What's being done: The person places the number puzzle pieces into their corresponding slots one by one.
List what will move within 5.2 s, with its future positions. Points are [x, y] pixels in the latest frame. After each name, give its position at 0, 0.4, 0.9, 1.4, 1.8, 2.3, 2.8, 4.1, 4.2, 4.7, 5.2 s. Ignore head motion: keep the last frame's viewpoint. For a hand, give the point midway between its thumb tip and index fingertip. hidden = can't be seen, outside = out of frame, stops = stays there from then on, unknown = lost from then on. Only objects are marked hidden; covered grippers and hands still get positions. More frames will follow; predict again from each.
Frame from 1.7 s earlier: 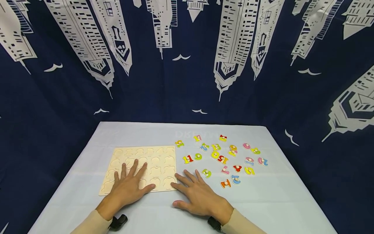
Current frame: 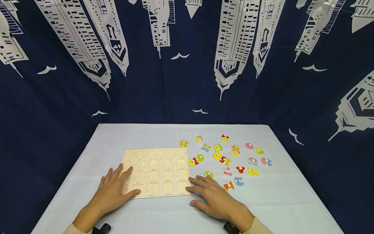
pink number 0 piece: [250, 146] [250, 146] [250, 146] [250, 146] [250, 146] [250, 146] [249, 145] [192, 144] [182, 145] [148, 154] [133, 155]
right hand: [192, 196] [193, 196] [194, 197] [197, 194] [217, 169] [237, 151] [251, 145] [196, 143] [187, 145] [151, 153] [136, 156]

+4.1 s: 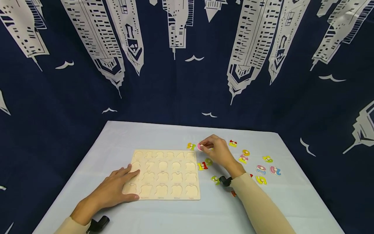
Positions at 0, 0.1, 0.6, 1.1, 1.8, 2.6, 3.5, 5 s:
pink number 0 piece: [201, 147] [191, 147] [157, 154] [141, 155] stops
left hand: [144, 184] [145, 184] [144, 185] [144, 185] [144, 184] [144, 185] [144, 185] [145, 166]
right hand: [205, 147] [195, 147] [159, 154] [143, 155] [142, 155] [144, 155] [198, 162] [237, 193]

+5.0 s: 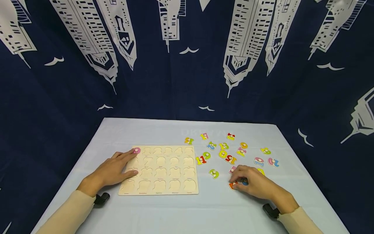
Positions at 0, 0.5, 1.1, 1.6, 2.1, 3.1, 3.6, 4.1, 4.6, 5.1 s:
orange number 1 piece: [233, 185] [229, 181] [210, 169] [181, 160] [159, 154] [147, 152] stops
left hand: [142, 162] [141, 164] [139, 170] [137, 172] stops
right hand: [235, 185] [232, 181] [210, 169] [183, 159] [160, 152] [148, 151] [151, 151] [170, 154] [210, 162] [245, 175]

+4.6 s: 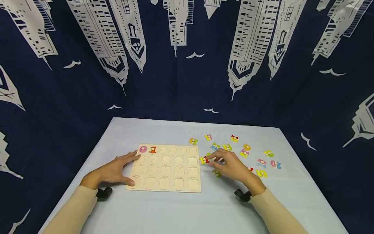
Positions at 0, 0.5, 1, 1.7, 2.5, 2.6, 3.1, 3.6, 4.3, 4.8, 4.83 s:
blue number 2 piece: [247, 181] [247, 181] [247, 181] [236, 170] [191, 153] [185, 152] [167, 150] [163, 150] stops
right hand: [213, 162] [247, 176] [250, 183] [239, 171] [192, 151] [186, 149] [170, 149] [165, 150] [188, 149] [213, 164] [214, 166]

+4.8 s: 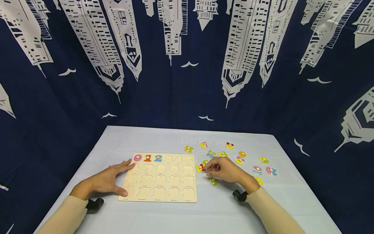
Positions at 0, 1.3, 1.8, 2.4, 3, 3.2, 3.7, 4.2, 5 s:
green number 3 piece: [213, 181] [206, 174] [185, 166] [170, 158] stops
right hand: [210, 173] [208, 174] [189, 164] [173, 158] [172, 158] [176, 157] [199, 161] [229, 169] [248, 177]

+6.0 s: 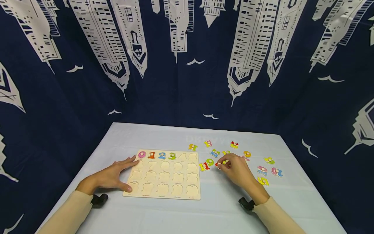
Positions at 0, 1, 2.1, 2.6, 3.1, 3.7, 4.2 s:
red number 4 piece: [219, 165] [183, 157] stops
right hand: [222, 165] [187, 157] [192, 156] [217, 159] [243, 172] [266, 182] [265, 180]

